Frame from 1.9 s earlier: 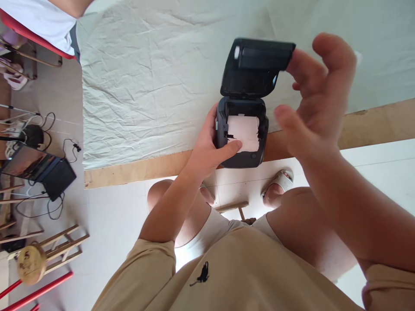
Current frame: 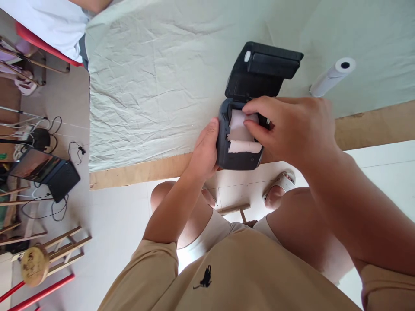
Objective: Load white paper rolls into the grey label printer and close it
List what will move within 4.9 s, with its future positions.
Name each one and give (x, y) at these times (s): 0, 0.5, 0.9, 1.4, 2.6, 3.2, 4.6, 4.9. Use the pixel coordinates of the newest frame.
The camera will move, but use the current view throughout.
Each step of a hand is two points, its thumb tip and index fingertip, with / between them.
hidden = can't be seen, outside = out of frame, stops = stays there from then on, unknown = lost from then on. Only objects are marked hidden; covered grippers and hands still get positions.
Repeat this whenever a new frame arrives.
thin white paper roll with wide black core: (242, 126) (262, 124) (304, 96) (284, 101) stops
thick white paper roll with narrow core: (332, 78) (332, 78) (332, 78) (332, 78) (254, 112) (241, 130) hidden hidden
left hand: (209, 108)/(224, 135) (203, 106)/(238, 118) (204, 102)/(236, 115) (202, 103)/(234, 120) (235, 120)/(233, 122) (240, 132)/(228, 107) (201, 109)/(225, 122) (205, 105)/(226, 121)
right hand: (251, 121)/(251, 120) (259, 130)/(262, 94) (270, 108)/(288, 94) (307, 94)/(314, 63) (253, 120)/(246, 112) (248, 140)/(249, 144) (246, 144)/(266, 128) (243, 141)/(269, 126)

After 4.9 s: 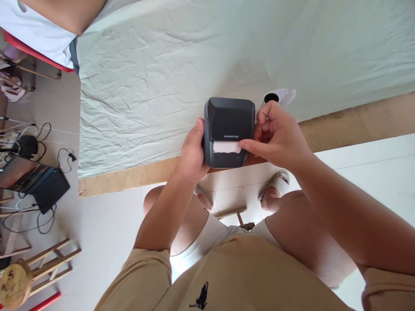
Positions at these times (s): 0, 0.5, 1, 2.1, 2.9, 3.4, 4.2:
thin white paper roll with wide black core: (270, 102) (270, 102) (270, 102) (271, 106) (240, 112) (230, 126) hidden
thick white paper roll with narrow core: hidden (235, 128) hidden (314, 83) stops
left hand: (195, 108)/(216, 124) (217, 118)/(229, 119) (215, 114)/(227, 120) (216, 116)/(229, 121) (219, 116)/(225, 127) (229, 130)/(223, 115) (230, 120)/(225, 120)
right hand: (232, 143)/(258, 128) (241, 127)/(241, 123) unknown

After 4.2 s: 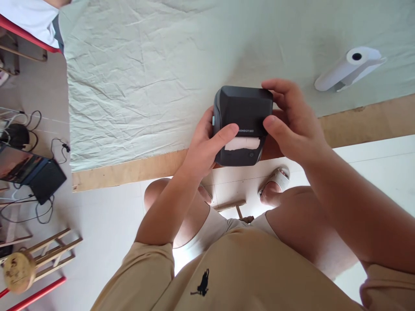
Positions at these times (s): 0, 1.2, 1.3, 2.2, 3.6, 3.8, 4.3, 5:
grey label printer: (242, 124) (255, 121) (255, 121) (253, 112) stops
thin white paper roll with wide black core: hidden hidden hidden hidden (365, 58) (324, 84) (302, 93) (302, 93)
thick white paper roll with narrow core: (340, 70) (340, 70) (340, 70) (340, 70) (340, 70) (340, 70) (340, 70) (386, 46)
left hand: (242, 110)/(233, 110) (202, 89)/(202, 114) (197, 91)/(205, 107) (227, 89)/(234, 108) (231, 98)/(244, 110) (230, 98)/(244, 107) (236, 97)/(246, 108) (238, 96)/(248, 107)
right hand: (262, 127)/(255, 89) (259, 126)/(259, 82) (260, 126)/(260, 81) unknown

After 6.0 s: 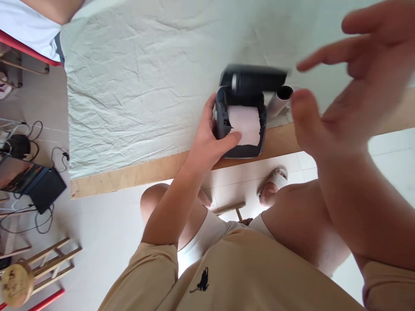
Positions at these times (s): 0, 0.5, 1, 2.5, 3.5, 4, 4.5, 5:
grey label printer: (242, 117) (245, 122) (249, 122) (246, 121) stops
thin white paper roll with wide black core: (280, 99) (280, 99) (280, 99) (280, 99) (258, 110) (249, 114) (249, 121) hidden
thick white paper roll with narrow core: (244, 121) hidden hidden (370, 63) (329, 76) stops
left hand: (246, 126)/(220, 93) (242, 108)/(239, 108) (218, 97)/(236, 100) (224, 106)/(236, 109) (232, 105)/(239, 108) (234, 103)/(240, 106) (253, 128)/(234, 97) (243, 111)/(235, 105)
right hand: (291, 101)/(319, 22) (256, 122)/(275, 142) (256, 136)/(279, 141) (332, 64)/(335, 61) unknown

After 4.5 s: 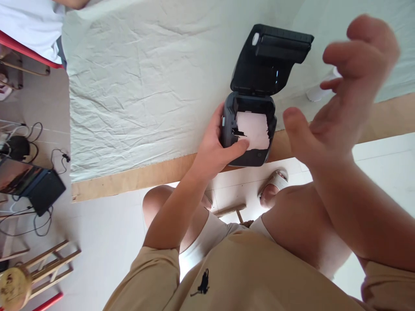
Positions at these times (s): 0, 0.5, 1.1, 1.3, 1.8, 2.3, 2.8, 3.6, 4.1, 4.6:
grey label printer: (249, 126) (249, 126) (246, 127) (246, 127) (252, 127) (257, 133) (246, 125) stops
thin white paper roll with wide black core: (252, 126) hidden hidden hidden (255, 121) (258, 131) (321, 87) (285, 102) stops
thick white paper roll with narrow core: (322, 87) (322, 87) (322, 87) (322, 87) (322, 87) (322, 87) (323, 86) (323, 85) (332, 73) (254, 116)
left hand: (256, 133)/(236, 102) (247, 117)/(237, 110) (220, 105)/(234, 116) (221, 105)/(225, 128) (241, 110)/(247, 119) (247, 114)/(252, 123) (229, 110)/(238, 116) (231, 109)/(238, 114) (232, 110)/(238, 116) (237, 112)/(241, 115)
right hand: (285, 119)/(304, 54) (265, 124)/(266, 82) (254, 131)/(256, 87) (253, 139)/(260, 88) (280, 107)/(281, 110) (263, 133)/(254, 118) (280, 98)/(295, 93) (303, 102)/(322, 59) (308, 99)/(346, 38) (271, 112)/(257, 123)

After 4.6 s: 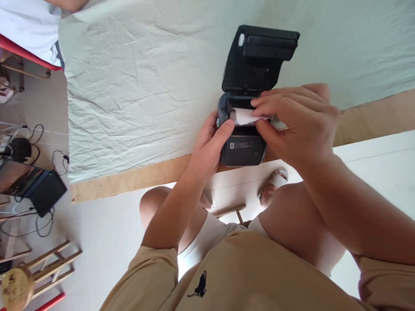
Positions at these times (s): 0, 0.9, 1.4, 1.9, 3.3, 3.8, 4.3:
thick white paper roll with narrow core: (248, 116) (249, 129) hidden hidden hidden hidden hidden
left hand: (232, 112)/(235, 115) (254, 146)/(226, 98) (253, 148)/(229, 98) (245, 125)/(239, 114) (245, 122)/(243, 120) (239, 117)/(242, 119) (242, 116)/(240, 121)
right hand: (265, 112)/(251, 122) (294, 117)/(319, 49) unknown

